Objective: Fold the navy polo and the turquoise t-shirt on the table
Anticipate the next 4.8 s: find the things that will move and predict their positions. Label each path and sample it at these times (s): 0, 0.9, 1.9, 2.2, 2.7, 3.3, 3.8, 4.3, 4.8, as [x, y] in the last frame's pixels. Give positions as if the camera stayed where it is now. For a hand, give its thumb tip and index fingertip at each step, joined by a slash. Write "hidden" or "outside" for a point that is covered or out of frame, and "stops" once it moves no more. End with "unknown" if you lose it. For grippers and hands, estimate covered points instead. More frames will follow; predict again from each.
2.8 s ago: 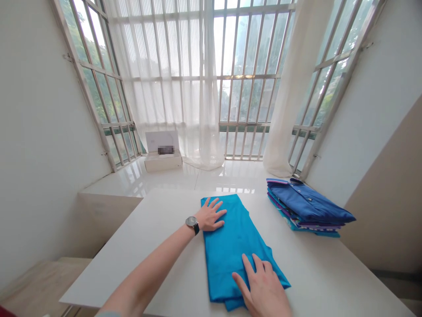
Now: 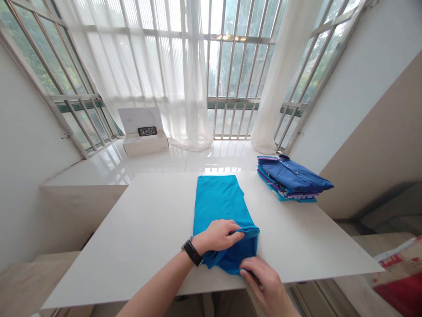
left hand: [244, 234]/[237, 243] [242, 259]/[244, 246] [204, 248]/[211, 251] [201, 246]/[208, 248] [217, 256]/[214, 253] [207, 249]/[216, 251] [223, 267]/[221, 252] [231, 264]/[237, 245] [241, 274]/[242, 257]
right hand: [244, 271]/[240, 274] [247, 251]/[239, 240] [248, 255]/[238, 251] [232, 251]/[226, 250] [236, 252]/[229, 253] [241, 256]/[231, 259] [243, 273]/[237, 276] [241, 271]/[234, 248] [254, 266]/[247, 252]

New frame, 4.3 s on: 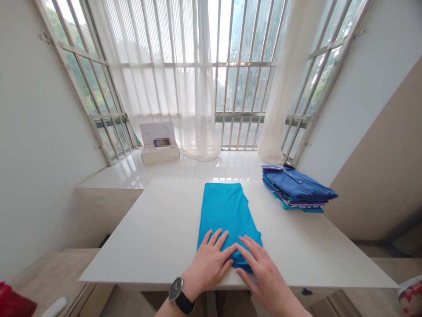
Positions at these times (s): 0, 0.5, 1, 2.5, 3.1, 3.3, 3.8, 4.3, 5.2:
turquoise t-shirt: [228, 222] [228, 223] [229, 222] [228, 223] [230, 225] [230, 229] [231, 234] [230, 237] [230, 227]
left hand: [232, 261]/[239, 245] [241, 270]/[242, 255] [241, 264]/[243, 267] [244, 268]/[244, 266] [223, 276]/[227, 244] [225, 290]/[229, 252] [226, 286]/[230, 258] [227, 282]/[230, 262] [221, 229]/[212, 236]
right hand: [241, 268]/[235, 246] [255, 266]/[248, 253] [269, 266]/[256, 251] [252, 267]/[250, 261] [236, 285]/[232, 250] [239, 283]/[233, 259] [238, 283]/[228, 260] [247, 284]/[237, 267] [243, 234]/[248, 242]

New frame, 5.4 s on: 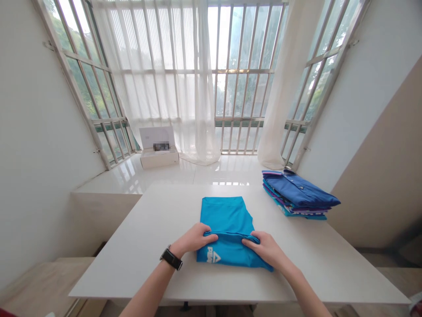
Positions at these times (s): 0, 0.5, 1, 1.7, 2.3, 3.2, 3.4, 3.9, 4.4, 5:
left hand: [220, 236]/[209, 243] [209, 231]/[203, 237] [213, 232]/[215, 227] [248, 287]/[234, 245] [217, 262]/[216, 239] [225, 275]/[225, 245] [225, 277]/[227, 262] [222, 273]/[225, 268] [221, 264]/[226, 264] [220, 260]/[222, 256]
right hand: [242, 238]/[251, 247] [253, 234]/[256, 236] [246, 236]/[248, 227] [241, 235]/[241, 220] [237, 256]/[235, 235] [239, 275]/[232, 247] [239, 275]/[232, 247] [239, 275]/[232, 247] [239, 277]/[233, 248] [248, 262]/[239, 251]

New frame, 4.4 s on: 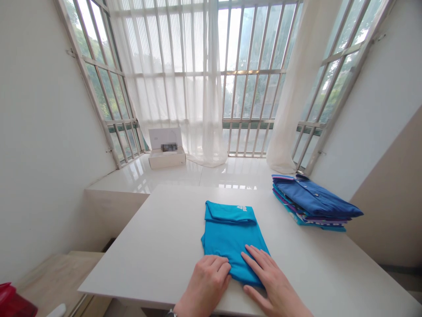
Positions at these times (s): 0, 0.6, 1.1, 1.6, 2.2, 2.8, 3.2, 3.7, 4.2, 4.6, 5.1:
turquoise t-shirt: [234, 240] [234, 236] [233, 236] [233, 236] [231, 233] stops
left hand: [228, 271]/[233, 272] [227, 267]/[229, 263] [214, 271]/[227, 267] [217, 247]/[215, 252] [217, 227]/[211, 230] [212, 224]/[209, 229] [215, 234]/[211, 227] [212, 233]/[210, 226] [212, 233]/[210, 226] [211, 231]/[209, 225] [208, 231]/[208, 223]
right hand: [247, 287]/[240, 256] [257, 272]/[247, 259] [261, 269]/[253, 259] [259, 249]/[257, 251] [256, 237]/[264, 251] [256, 238]/[266, 250] [257, 238]/[264, 249] [257, 237]/[264, 248] [257, 237]/[265, 248] [259, 237]/[263, 245] [258, 238]/[262, 244]

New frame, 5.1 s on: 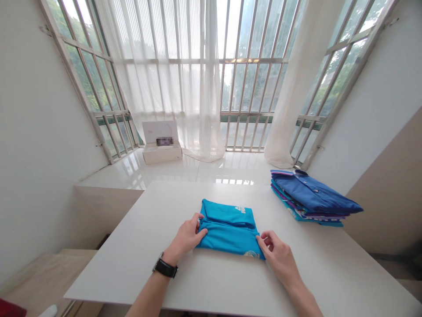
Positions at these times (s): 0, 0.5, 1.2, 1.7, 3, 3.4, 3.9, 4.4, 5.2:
turquoise t-shirt: [229, 229] [228, 228] [234, 234] [229, 242] [234, 225] [234, 225] stops
left hand: [205, 230]/[205, 221] [205, 230]/[205, 221] [220, 237]/[220, 235] [223, 258]/[223, 232] [211, 209]/[211, 204] [213, 210]/[213, 210] [216, 218]/[213, 217] [217, 220]/[216, 216] [217, 221]/[219, 220]
right hand: [257, 236]/[261, 241] [254, 239]/[258, 240] [255, 248]/[264, 256] [229, 284]/[226, 276] [228, 230]/[224, 226] [226, 232]/[220, 227] [225, 232]/[223, 228] [244, 210]/[246, 209] [248, 206]/[252, 209]

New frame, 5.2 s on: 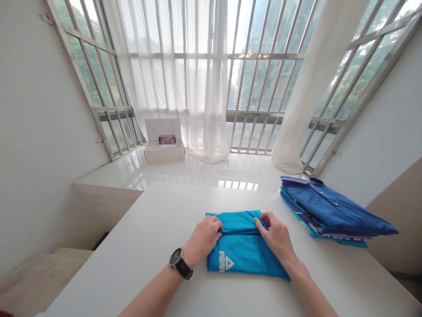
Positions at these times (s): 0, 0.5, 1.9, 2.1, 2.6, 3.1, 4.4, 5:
turquoise t-shirt: [241, 244] [241, 245] [250, 255] [252, 258] [254, 261] stops
left hand: [220, 233]/[223, 232] [220, 231]/[222, 232] [224, 237]/[228, 241] [227, 241]/[232, 242] [235, 245]/[233, 248] [270, 267]/[260, 238] [227, 227]/[227, 231] [229, 233]/[230, 227]
right hand: [256, 219]/[261, 222] [257, 224]/[261, 226] [272, 239]/[273, 240] [276, 242]/[276, 244] [275, 243]/[275, 244] [278, 242]/[275, 242] [263, 249]/[264, 232] [264, 249]/[263, 234]

